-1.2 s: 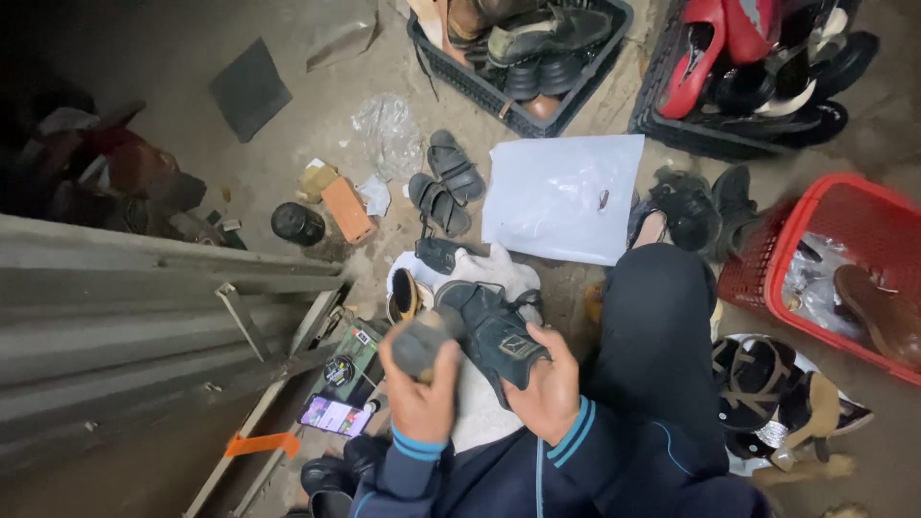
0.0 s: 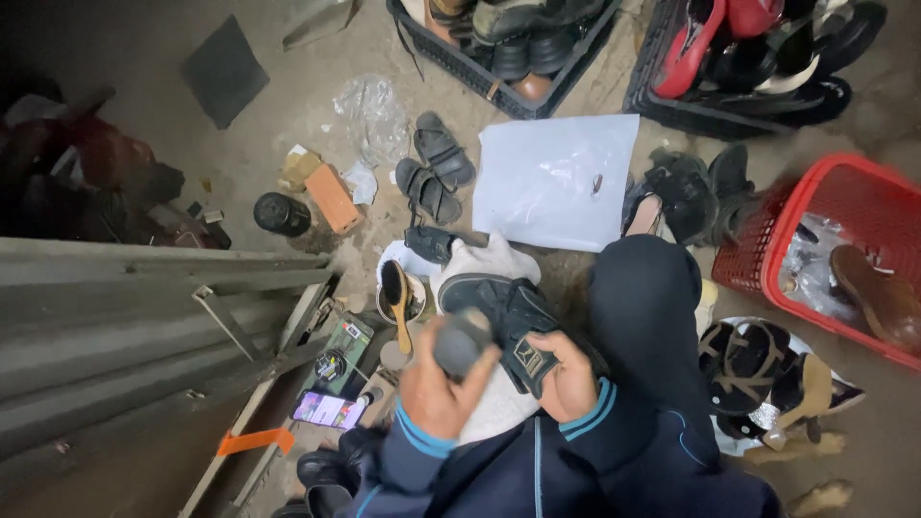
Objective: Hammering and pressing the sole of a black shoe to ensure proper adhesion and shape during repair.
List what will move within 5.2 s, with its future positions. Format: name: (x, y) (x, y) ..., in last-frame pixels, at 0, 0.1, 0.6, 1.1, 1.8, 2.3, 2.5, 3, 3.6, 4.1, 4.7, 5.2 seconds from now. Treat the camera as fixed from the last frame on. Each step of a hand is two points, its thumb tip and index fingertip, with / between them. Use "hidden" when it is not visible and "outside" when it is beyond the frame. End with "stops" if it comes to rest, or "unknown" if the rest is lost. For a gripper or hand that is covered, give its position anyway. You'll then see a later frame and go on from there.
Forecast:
black sneaker with gold trim: (511, 325) (505, 320) (506, 309) (522, 327) (538, 356) (536, 354) (534, 360) (528, 352) (542, 322) (547, 315) (484, 349) (492, 360)
gray cylindrical hammering tool: (462, 342) (429, 312) (424, 324) (392, 307) (418, 335) (419, 339) (393, 339) (470, 391) (406, 348) (430, 357) (419, 350) (458, 366)
left hand: (495, 350)/(442, 317) (478, 328)/(422, 303) (448, 327)/(409, 302) (406, 312)/(376, 292) (444, 347)/(407, 319) (432, 348)/(410, 324) (412, 342)/(392, 326) (486, 397)/(447, 354) (422, 356)/(396, 329) (458, 373)/(420, 338) (457, 365)/(419, 332) (483, 377)/(443, 333)
right hand: (517, 323)/(515, 331) (518, 325)/(511, 332) (552, 293)/(508, 283) (511, 365)/(502, 329) (484, 416)/(491, 357) (483, 418)/(492, 357) (503, 425)/(477, 417) (481, 419)/(474, 400) (554, 352)/(538, 323) (531, 359)/(534, 322) (494, 350)/(478, 307) (511, 319)/(488, 309)

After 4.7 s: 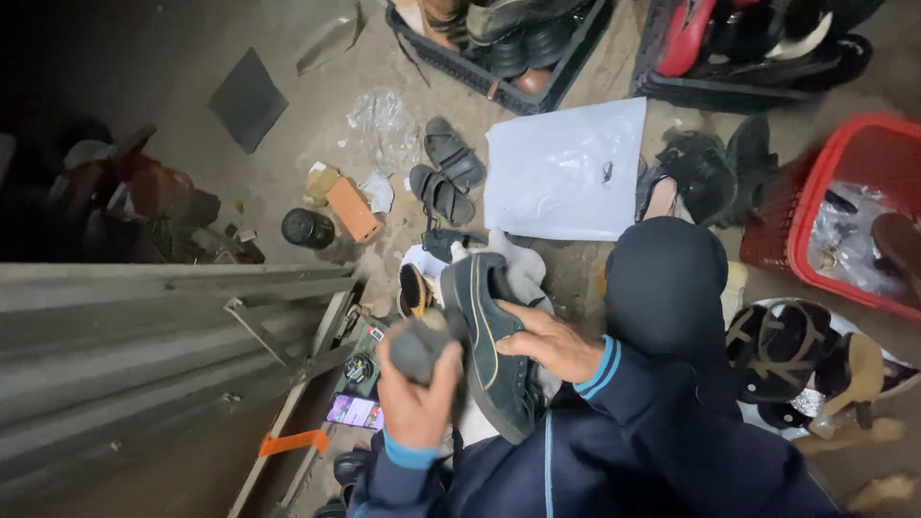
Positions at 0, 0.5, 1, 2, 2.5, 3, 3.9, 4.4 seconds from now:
black sneaker with gold trim: (489, 342) (498, 353) (494, 360) (490, 356) (485, 354) (475, 333) (509, 289) (521, 262)
gray cylindrical hammering tool: (422, 347) (459, 359) (440, 318) (427, 313) (397, 285) (383, 316) (416, 337) (433, 331)
left hand: (458, 358)/(421, 329) (482, 368)/(444, 329) (476, 343)/(433, 299) (456, 323)/(417, 297) (440, 301)/(402, 289) (405, 320)/(381, 301) (432, 341)/(406, 324) (457, 339)/(422, 316)
right hand: (497, 342)/(482, 303) (510, 311)/(493, 304) (510, 294)/(491, 303) (480, 344)/(459, 301) (466, 338)/(462, 275) (483, 345)/(480, 327) (480, 340)/(468, 312) (484, 347)/(515, 330)

